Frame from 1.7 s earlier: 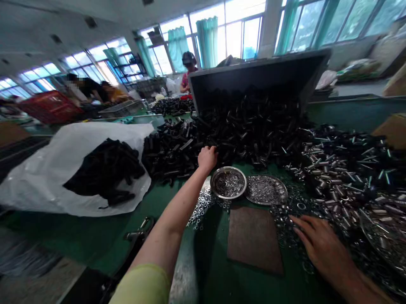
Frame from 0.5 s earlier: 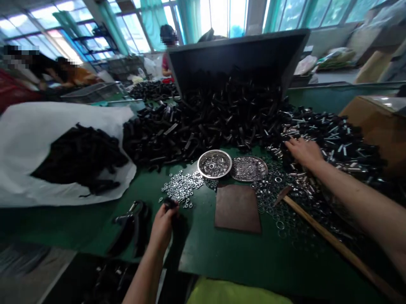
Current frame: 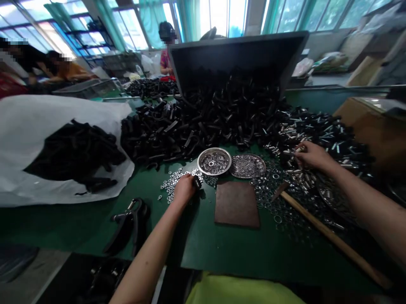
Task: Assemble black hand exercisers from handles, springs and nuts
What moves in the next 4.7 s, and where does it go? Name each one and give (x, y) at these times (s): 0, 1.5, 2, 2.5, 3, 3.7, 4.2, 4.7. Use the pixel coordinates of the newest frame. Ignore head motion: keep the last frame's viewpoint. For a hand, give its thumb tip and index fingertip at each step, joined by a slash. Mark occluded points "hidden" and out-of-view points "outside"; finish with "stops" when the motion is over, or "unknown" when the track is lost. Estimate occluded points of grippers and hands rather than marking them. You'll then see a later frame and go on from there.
black plastic handle: (195, 184) (215, 220) (227, 234) (235, 234) (237, 237) (240, 241) (242, 233) (233, 225)
silver coil spring: hidden (240, 214) (247, 210) (246, 216) (250, 218) (246, 216) (253, 212) (230, 199)
left hand: (192, 185)/(196, 184) (235, 221)/(230, 216) (242, 220)/(238, 222) (251, 225)/(244, 224) unknown

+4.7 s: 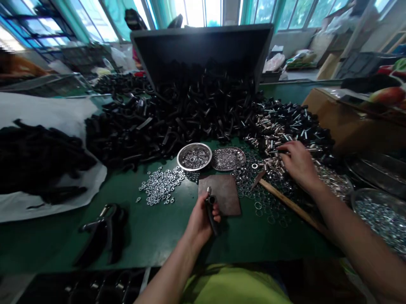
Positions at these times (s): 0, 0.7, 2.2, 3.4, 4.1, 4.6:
black plastic handle: (212, 216) (208, 215) (212, 206) (211, 209) (214, 207) (200, 208)
silver coil spring: (209, 191) (203, 194) (222, 194) hidden (223, 196) hidden
adjusting screw with black knob: (282, 151) (213, 207) (217, 207) hidden (217, 206) hidden
left hand: (208, 193)/(214, 202) (207, 200)/(210, 206) (221, 216)/(213, 198) (220, 213)/(211, 201) (221, 215)/(216, 194) (195, 188)/(201, 190)
right hand: (279, 156)/(275, 152) (217, 208)/(211, 197) (198, 158)/(199, 153) (213, 200)/(209, 201) (219, 161)/(219, 161) (222, 173)/(222, 172)

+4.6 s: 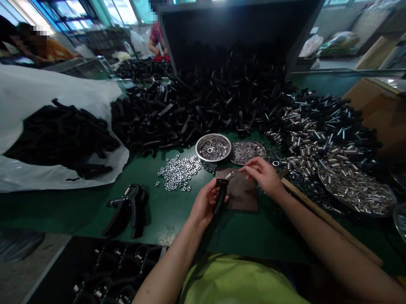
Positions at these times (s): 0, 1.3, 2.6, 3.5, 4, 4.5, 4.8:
wooden-handled hammer: (322, 214) (322, 214) (283, 207) (315, 204) stops
black plastic handle: (220, 199) (229, 203) (230, 199) (251, 209) (252, 207) (244, 220) (249, 226)
black hooked plastic handle: hidden hidden hidden hidden (185, 105) (221, 196) (226, 202)
silver coil spring: hidden (239, 187) (239, 188) (247, 184) (251, 182) (240, 181) (239, 187)
left hand: (216, 180)/(221, 182) (238, 210)/(234, 189) (238, 208)/(229, 190) (202, 137)/(202, 133) (188, 119)/(184, 110) (246, 206)/(232, 191) (248, 211)/(235, 192)
right hand: (246, 167)/(245, 166) (241, 193)/(240, 192) (268, 201)/(259, 187) (246, 189)/(246, 190) (248, 188)/(244, 187) (241, 193)/(237, 194) (243, 197)/(237, 200)

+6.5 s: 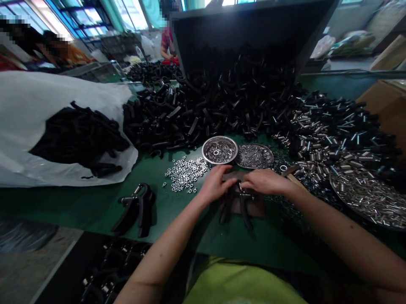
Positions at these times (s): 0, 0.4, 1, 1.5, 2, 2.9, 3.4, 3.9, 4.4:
wooden-handled hammer: (327, 209) (327, 209) (327, 209) (327, 209) (324, 215) (290, 210) (342, 216) (335, 208) (335, 208)
black plastic handle: (245, 211) (243, 208) (243, 208) (242, 206) (242, 206) (241, 204) (232, 202) (248, 213) (246, 212)
black hooked plastic handle: (228, 201) (226, 197) (226, 197) (227, 197) (229, 194) (227, 190) (228, 186) (235, 195) (231, 197)
left hand: (232, 178)/(230, 166) (215, 154)/(214, 153) (213, 155)/(213, 155) (221, 199)/(225, 197) (238, 189)/(237, 189) (234, 198)/(233, 188) (240, 200)/(240, 192) (245, 191)/(247, 183) (250, 155)/(248, 158)
right hand: (240, 181)/(245, 183) (222, 151)/(222, 150) (231, 156)/(230, 157) (240, 176)/(236, 173) (280, 182)/(283, 176) (264, 195)/(253, 181) (306, 192)/(303, 179) (252, 159)/(251, 158) (257, 152)/(255, 151)

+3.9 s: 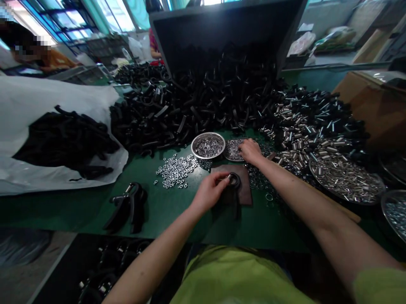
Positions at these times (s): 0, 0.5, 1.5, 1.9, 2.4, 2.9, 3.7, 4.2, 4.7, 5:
wooden-handled hammer: (314, 188) (314, 188) (314, 188) (314, 188) (307, 185) (263, 191) (282, 180) (264, 205) (286, 190) (295, 184)
black plastic handle: (237, 203) (235, 203) (236, 202) (234, 203) (235, 202) (235, 202) (235, 202) (234, 202) (131, 206) (134, 206)
black hooked plastic handle: (224, 187) (221, 190) (221, 194) (223, 191) (225, 189) (224, 190) (222, 188) (222, 190) (118, 203) (117, 206)
silver coil spring: (229, 178) (228, 179) (228, 179) (231, 177) hidden hidden (229, 176) (229, 178) (127, 184) (128, 184)
adjusting screw with black knob: hidden hidden (218, 182) hidden hidden hidden (217, 181) (216, 183) (113, 196) (114, 195)
left hand: (230, 180)/(232, 174) (237, 149)/(236, 152) (218, 171)/(216, 174) (231, 184)/(227, 183) (233, 184)/(229, 183) (234, 185)/(229, 185) (225, 196)/(219, 190) (224, 196)/(221, 194) (122, 199)/(119, 202) (149, 173)/(146, 170)
right hand: (239, 153)/(239, 152) (244, 145)/(242, 145) (233, 173)/(231, 174) (236, 173)/(233, 169) (285, 173)/(288, 172) (254, 178)/(245, 167) (270, 187)/(260, 168) (256, 196)/(246, 182) unknown

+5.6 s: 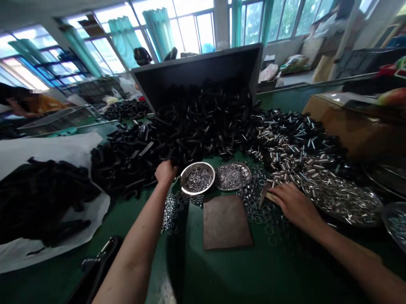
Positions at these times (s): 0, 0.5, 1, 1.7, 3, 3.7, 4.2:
wooden-handled hammer: (304, 215) (311, 227) stops
black plastic handle: (171, 160) (156, 242) (155, 246) (180, 219) (221, 271) (220, 273) (233, 270)
silver coil spring: hidden hidden (272, 153) (230, 233) (226, 240) (225, 235) (233, 231)
left hand: (177, 167)/(173, 167) (170, 235)/(167, 233) (173, 235)/(171, 235) (189, 218)/(188, 214) (234, 257)/(232, 257) (226, 249)/(232, 256) (228, 242)/(240, 260)
right hand: (273, 196)/(268, 192) (267, 160)/(263, 159) (268, 157)/(268, 151) (226, 238)/(227, 230) (217, 247)/(221, 240) (273, 249)/(273, 252) (234, 246)/(231, 244)

